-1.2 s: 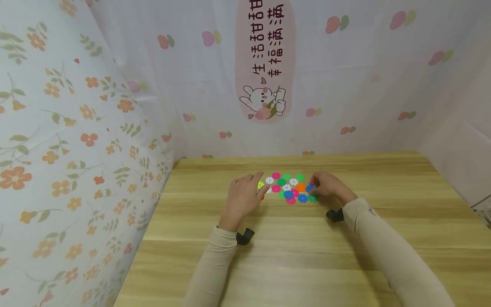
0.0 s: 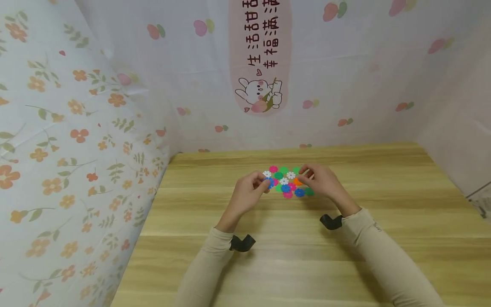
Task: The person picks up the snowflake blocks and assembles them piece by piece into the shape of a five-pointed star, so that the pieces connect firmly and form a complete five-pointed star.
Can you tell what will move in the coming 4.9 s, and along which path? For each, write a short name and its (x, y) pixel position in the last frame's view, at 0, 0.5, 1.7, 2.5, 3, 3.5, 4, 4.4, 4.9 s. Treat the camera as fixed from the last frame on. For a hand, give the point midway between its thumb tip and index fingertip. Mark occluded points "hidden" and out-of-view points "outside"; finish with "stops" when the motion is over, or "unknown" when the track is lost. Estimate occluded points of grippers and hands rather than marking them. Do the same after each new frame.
dark green snowflake block: (309, 192) (308, 192) (289, 187) (284, 190) (284, 184) (274, 188) (277, 190) stops
left hand: (272, 184) (270, 187) (282, 189) (282, 192) (280, 187) (270, 184) (273, 187) stops
right hand: (301, 179) (312, 193) (294, 182) (291, 184) (291, 179) (311, 162) (302, 170) (301, 172) (301, 175)

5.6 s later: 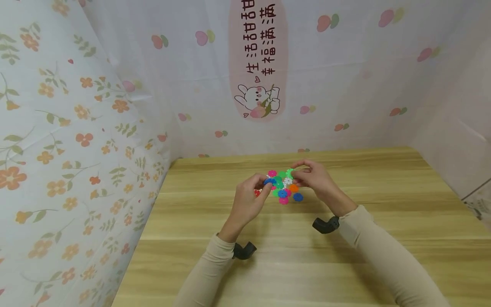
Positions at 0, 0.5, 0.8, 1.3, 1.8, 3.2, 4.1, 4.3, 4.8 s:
blue snowflake block: (270, 182) (276, 183) (276, 183) (275, 186) (273, 187) (257, 216) stops
dark green snowflake block: (278, 185) (281, 188) (282, 188) (281, 191) (279, 193) (264, 217) stops
light green snowflake block: (289, 174) (286, 182) (286, 181) (282, 185) (279, 187) (262, 210) stops
blue snowflake block: (298, 197) (298, 197) (298, 197) (298, 197) hidden (298, 196) (276, 194) (270, 193) (264, 190)
left hand: (275, 184) (280, 187) (280, 187) (279, 191) (277, 191) (261, 204) (271, 193) (271, 196) (265, 192)
right hand: (294, 171) (291, 179) (291, 178) (288, 182) (285, 184) (302, 198) (282, 192) (275, 194) (283, 187)

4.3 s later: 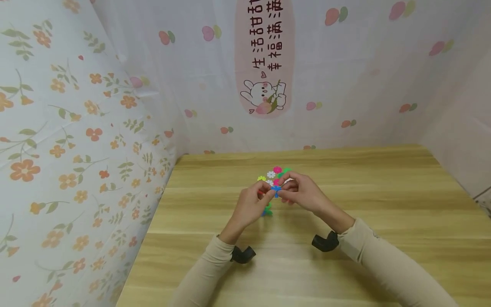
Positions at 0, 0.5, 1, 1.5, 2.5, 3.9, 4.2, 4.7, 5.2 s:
blue snowflake block: (288, 190) (288, 190) (288, 191) (298, 195) (321, 203) (300, 190) (295, 191) (287, 184) (284, 183)
right hand: (281, 190) (289, 184) (291, 192) (295, 196) (323, 203) (302, 194) (298, 193) (292, 183) (290, 182)

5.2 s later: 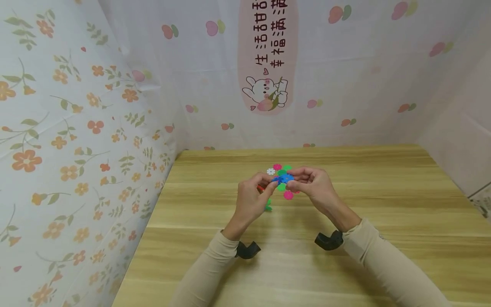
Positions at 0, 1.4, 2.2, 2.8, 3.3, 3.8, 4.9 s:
blue snowflake block: (278, 180) (269, 175) (275, 177) (283, 182) (283, 183) (281, 184) (259, 188)
blue snowflake block: (286, 178) (278, 176) (284, 179) (290, 188) (290, 188) (287, 190) (265, 191)
pink snowflake block: (288, 195) (289, 195) (293, 189) (293, 180) (292, 182) (289, 184) (263, 185)
left hand: (280, 183) (271, 178) (275, 179) (285, 183) (284, 182) (282, 184) (261, 187)
right hand: (291, 179) (290, 196) (296, 192) (297, 182) (296, 181) (292, 184) (309, 169)

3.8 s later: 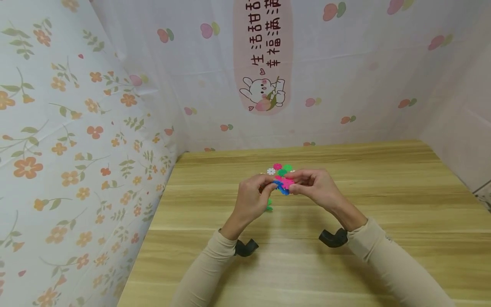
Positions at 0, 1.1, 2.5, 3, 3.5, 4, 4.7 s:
blue snowflake block: (278, 184) (258, 188) hidden hidden (254, 200) stops
blue snowflake block: (285, 190) (264, 191) hidden hidden (260, 196) stops
pink snowflake block: (287, 183) (262, 185) hidden hidden (256, 192) stops
orange snowflake block: (300, 180) (300, 180) (292, 185) (275, 191) (254, 181) stops
left hand: (280, 184) (260, 187) (273, 188) (276, 191) (255, 180) stops
right hand: (290, 184) (309, 168) (295, 186) (276, 193) (272, 179) (263, 188) (268, 193)

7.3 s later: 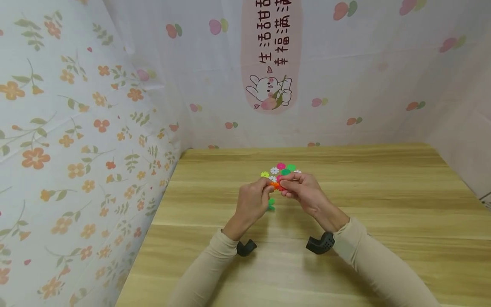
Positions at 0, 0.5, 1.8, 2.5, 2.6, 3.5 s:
white snowflake block: hidden (293, 182) (287, 180) (286, 181) (287, 179) (281, 179)
right hand: (282, 182) (302, 169) (293, 183) (292, 181) (291, 178) (286, 177)

